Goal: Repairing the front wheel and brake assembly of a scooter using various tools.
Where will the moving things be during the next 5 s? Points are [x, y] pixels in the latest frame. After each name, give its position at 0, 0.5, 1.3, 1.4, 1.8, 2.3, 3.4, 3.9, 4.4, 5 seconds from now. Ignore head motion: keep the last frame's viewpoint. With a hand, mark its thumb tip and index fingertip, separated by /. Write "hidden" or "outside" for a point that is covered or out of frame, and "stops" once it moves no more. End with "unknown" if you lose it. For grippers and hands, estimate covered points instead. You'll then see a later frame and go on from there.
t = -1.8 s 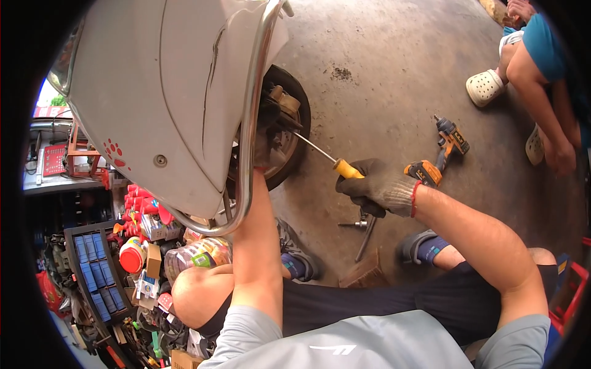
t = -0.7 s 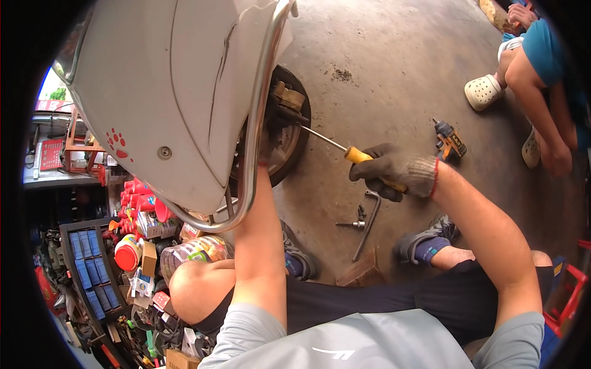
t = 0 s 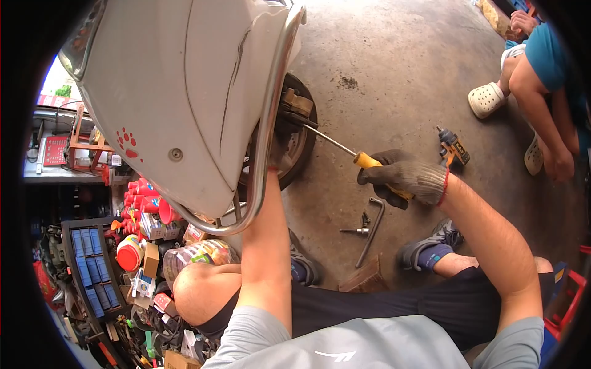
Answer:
yellow-handled screwdriver: [363, 160] [348, 161] [335, 172] [332, 175] [352, 177] [401, 182] hidden [387, 188] stops
brake caliper assembly: [295, 109] [296, 109] [297, 106] [295, 105] [301, 107] [300, 106] [299, 98] [309, 93] [304, 86] [303, 96]
left hand: [271, 99]/[278, 88] [269, 102]/[277, 91] [278, 112]/[278, 101] [284, 112]/[280, 100] [263, 102]/[279, 90] [269, 99]/[286, 88] [263, 98]/[277, 86] [291, 93]/[296, 85] [271, 95]/[278, 77] [268, 98]/[288, 82]
right hand: [364, 178]/[365, 184] [351, 170]/[350, 185] [336, 176]/[332, 189] [331, 182]/[329, 192] [352, 186]/[349, 190] [399, 192]/[404, 187] [349, 132]/[345, 125] [326, 104]/[320, 98] [304, 115]/[295, 105] [315, 124]/[319, 109]

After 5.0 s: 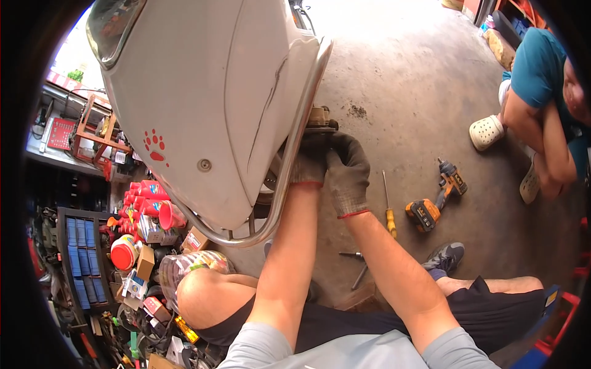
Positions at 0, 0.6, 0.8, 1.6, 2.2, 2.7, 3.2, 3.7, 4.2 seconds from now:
left hand: [287, 121]/[307, 108] [288, 118]/[305, 106] [285, 119]/[305, 106] [310, 137]/[316, 112] [315, 137]/[320, 118] [312, 133]/[323, 119] [323, 133]/[328, 121] [325, 126]/[330, 120] [323, 130]/[332, 125]
right hand: [328, 150]/[333, 136] [326, 152]/[328, 135] [328, 158]/[330, 136] [331, 157]/[332, 132] [334, 159]/[334, 131] [336, 157]/[330, 132] [340, 154]/[335, 127] [338, 154]/[333, 129] [337, 160]/[333, 135]

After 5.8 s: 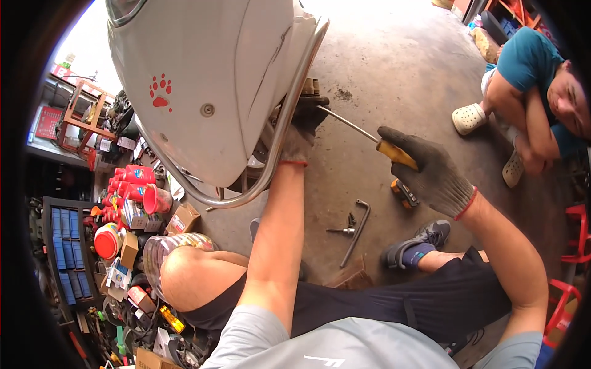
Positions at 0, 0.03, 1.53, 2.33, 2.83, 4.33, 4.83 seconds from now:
yellow-handled screwdriver: [383, 147] [383, 147] [375, 143] [380, 141] [373, 138] [387, 140] [333, 181]
left hand: [281, 92]/[301, 80] [281, 92]/[303, 80] [281, 93]/[303, 81] [304, 108]/[301, 89] [306, 111]/[309, 98] [306, 106]/[306, 93] [288, 96]/[303, 84]
right hand: [402, 168]/[387, 132] [399, 167]/[385, 131] [389, 160]/[377, 134] [392, 156]/[378, 128] [388, 153]/[375, 130] [400, 158]/[386, 137] [338, 196]/[341, 179]

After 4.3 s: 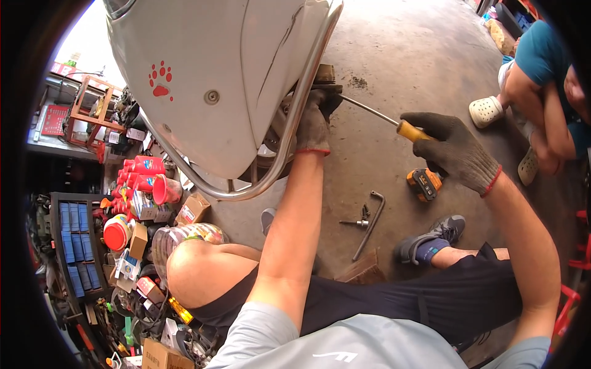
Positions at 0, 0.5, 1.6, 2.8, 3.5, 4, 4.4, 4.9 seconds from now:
yellow-handled screwdriver: [404, 129] [352, 171] [318, 170] [321, 161] [322, 163] [328, 181] [348, 176] [402, 155]
brake caliper assembly: [325, 80] [315, 76] [317, 73] [308, 71] [308, 72] [306, 73] [317, 73] [324, 82]
left hand: [319, 92]/[319, 79] [300, 82]/[315, 69] [278, 64]/[309, 47] [283, 66]/[299, 51] [314, 77]/[313, 56] [312, 86]/[310, 66] [292, 80]/[312, 69] [294, 79]/[316, 71]
right hand: [420, 149]/[405, 126] [353, 187]/[356, 169] [316, 182]/[319, 170] [320, 173]/[323, 163] [321, 175]/[324, 165] [328, 193]/[329, 182] [351, 197]/[351, 185] [409, 182]/[410, 155]

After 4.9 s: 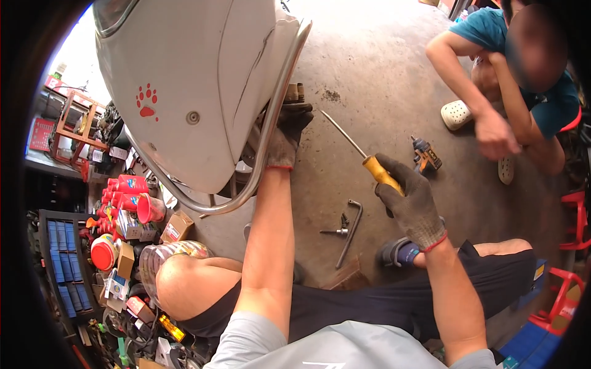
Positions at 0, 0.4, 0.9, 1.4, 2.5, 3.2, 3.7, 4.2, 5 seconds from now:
yellow-handled screwdriver: [371, 163] [359, 145] [356, 126] [353, 135] [350, 135] [351, 131] [347, 135] [349, 132] [358, 131]
left hand: [266, 98]/[287, 89] [242, 108]/[266, 84] [245, 103]/[266, 83] [251, 99]/[272, 82] [271, 97]/[280, 88] [292, 104]/[285, 90] [287, 113]/[289, 101] [284, 114]/[289, 109] [265, 101]/[273, 88]
right hand: [379, 188]/[379, 163] [382, 163]/[370, 134] [387, 140]/[367, 113] [376, 152]/[362, 127] [372, 150]/[360, 127] [374, 147]/[362, 127] [367, 153]/[356, 128] [370, 149]/[359, 136] [377, 148]/[365, 130]

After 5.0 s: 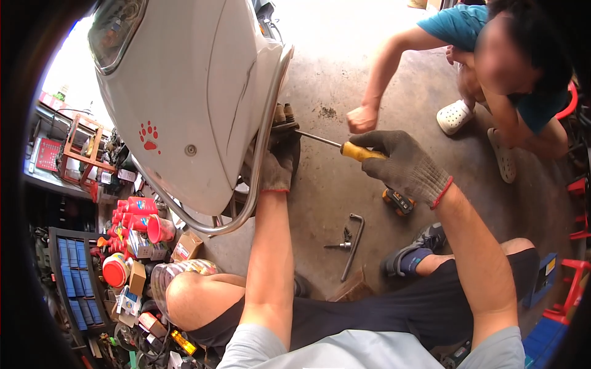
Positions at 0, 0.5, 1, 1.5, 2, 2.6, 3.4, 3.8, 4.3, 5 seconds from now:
yellow-handled screwdriver: [348, 149] [345, 152] [347, 148] [347, 144] [344, 150] [326, 176] [322, 187] [321, 189] [320, 189] [330, 181]
brake caliper assembly: [284, 120] [285, 117] [284, 117] [285, 118] [286, 122] [285, 134] stops
left hand: [262, 125]/[269, 112] [258, 121]/[268, 108] [271, 127]/[269, 109] [281, 130]/[274, 110] [249, 127]/[269, 110] [234, 134]/[256, 115] [232, 131]/[248, 117] [248, 128]/[257, 114] [258, 127]/[261, 114] [258, 141]/[252, 125]
right hand: [367, 164]/[355, 147] [364, 167]/[353, 144] [368, 163]/[357, 141] [369, 157]/[356, 138] [366, 162]/[354, 143] [341, 195]/[334, 172] [321, 204]/[321, 208] [320, 207]/[322, 209] [319, 206]/[322, 209] [331, 198]/[333, 201]

